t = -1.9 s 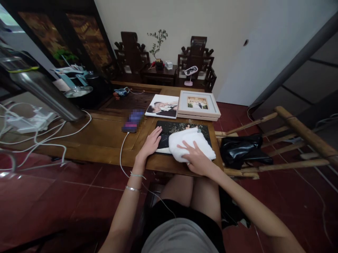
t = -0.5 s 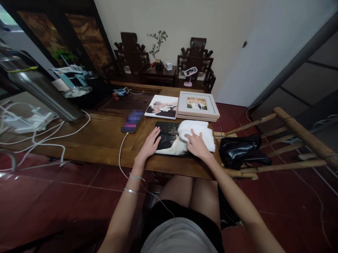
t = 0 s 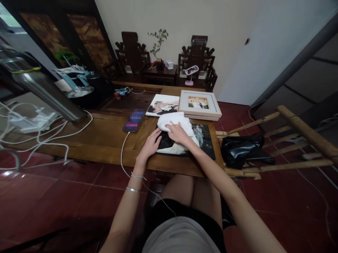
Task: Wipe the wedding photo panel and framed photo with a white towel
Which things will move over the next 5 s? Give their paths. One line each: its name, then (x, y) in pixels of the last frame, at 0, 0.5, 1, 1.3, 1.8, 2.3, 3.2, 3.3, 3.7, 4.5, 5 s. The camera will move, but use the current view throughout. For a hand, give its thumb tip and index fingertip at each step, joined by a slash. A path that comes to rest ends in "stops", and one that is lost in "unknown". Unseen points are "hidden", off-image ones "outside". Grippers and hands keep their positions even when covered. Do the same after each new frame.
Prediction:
folded white towel: (175, 125) (207, 138) (206, 143) (208, 126) (211, 149) (206, 133) (204, 150) (201, 142) (197, 124) (193, 134) (191, 136)
right hand: (171, 132)/(164, 127) (203, 152)/(195, 147) (205, 157)/(197, 153) (206, 131)/(200, 130) (210, 166)/(201, 163) (205, 143)/(198, 141) (203, 169)/(192, 165) (199, 157)/(190, 153) (193, 133)/(187, 128) (189, 145)/(182, 140) (184, 149)/(177, 144)

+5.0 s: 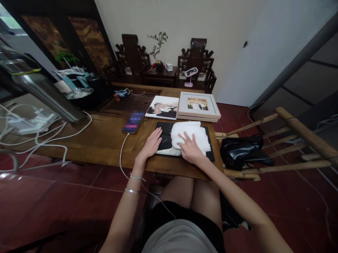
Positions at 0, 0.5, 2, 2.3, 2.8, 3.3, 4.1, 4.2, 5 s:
folded white towel: (190, 137) (186, 137) (181, 130) (185, 149) (195, 133) (175, 145) (172, 123) (175, 124) (209, 149)
left hand: (162, 138)/(164, 130) (161, 138)/(164, 130) (161, 138)/(164, 130) (161, 138)/(164, 130) (161, 137)/(164, 130) (157, 133)/(162, 127) (162, 138)/(165, 131) stops
right hand: (184, 151)/(177, 145) (181, 149)/(173, 145) (175, 140)/(169, 135) (186, 167)/(177, 165) (189, 142)/(184, 138) (175, 163)/(166, 162) (168, 129)/(163, 127) (172, 130)/(166, 128) (211, 165)/(205, 165)

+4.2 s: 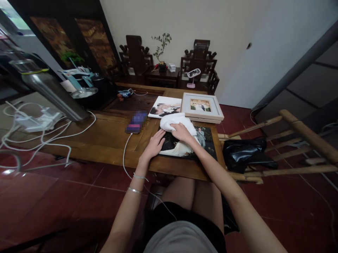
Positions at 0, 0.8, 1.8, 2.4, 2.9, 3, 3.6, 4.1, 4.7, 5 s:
folded white towel: (178, 124) (212, 150) (215, 161) (205, 129) (207, 159) (206, 161) (199, 126) (202, 154) (194, 128) (193, 128)
right hand: (174, 131)/(169, 128) (214, 166)/(208, 166) (216, 180)/(209, 180) (202, 136)/(198, 136) (204, 177)/(194, 173) (204, 180)/(194, 176) (196, 130)/(191, 131) (198, 170)/(190, 166) (190, 136)/(184, 134) (188, 135)/(182, 132)

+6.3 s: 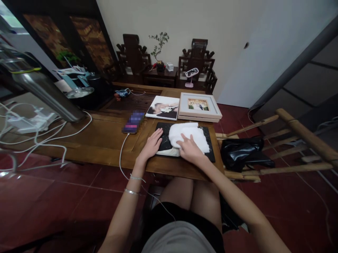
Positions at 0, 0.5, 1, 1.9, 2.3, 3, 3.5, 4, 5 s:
folded white towel: (188, 138) (185, 145) (183, 125) (180, 129) (183, 135) (185, 133) (176, 147) (182, 129) (208, 144)
left hand: (162, 138)/(165, 131) (162, 138)/(165, 131) (162, 138)/(165, 131) (162, 138)/(165, 131) (162, 138)/(165, 131) (162, 136)/(165, 130) (156, 133)/(162, 127) (163, 138)/(165, 131) unknown
right hand: (182, 149)/(176, 144) (181, 158)/(174, 156) (178, 130)/(173, 128) (172, 135)/(167, 130) (176, 144)/(170, 139) (178, 142)/(173, 138) (177, 162)/(170, 163) (175, 133)/(171, 130) (204, 157)/(198, 155)

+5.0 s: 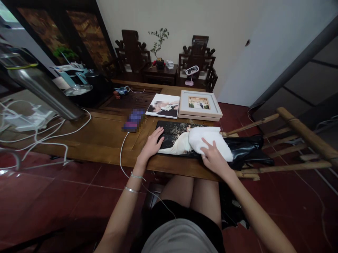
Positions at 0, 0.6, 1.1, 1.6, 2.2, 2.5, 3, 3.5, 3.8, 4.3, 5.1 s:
folded white towel: (209, 143) (205, 135) (205, 132) (209, 159) (202, 126) (203, 147) (195, 139) (192, 126) (192, 149) (187, 134) (186, 157)
right hand: (205, 155)/(199, 154) (196, 142)/(195, 141) (197, 137)/(197, 137) (206, 172)/(202, 173) (194, 129)/(194, 131) (197, 158)/(193, 158) (185, 146)/(185, 146) (182, 128)/(182, 128) (184, 162)/(181, 161) (176, 139)/(176, 138) (181, 176)/(173, 173)

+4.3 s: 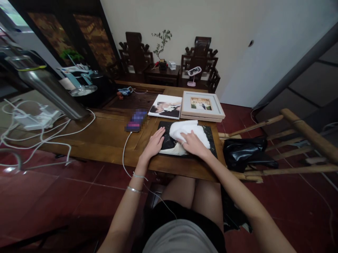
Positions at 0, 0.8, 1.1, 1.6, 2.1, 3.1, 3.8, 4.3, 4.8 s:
folded white towel: (189, 134) (188, 157) (184, 140) (184, 129) (187, 150) (193, 134) (189, 126) (208, 145) (208, 133)
right hand: (179, 139)/(178, 139) (183, 177)/(175, 173) (175, 151)/(172, 146) (175, 134)/(173, 131) (183, 165)/(178, 163) (184, 141)/(185, 143) (182, 126)/(181, 127) (200, 157)/(199, 159) (200, 138)/(200, 140)

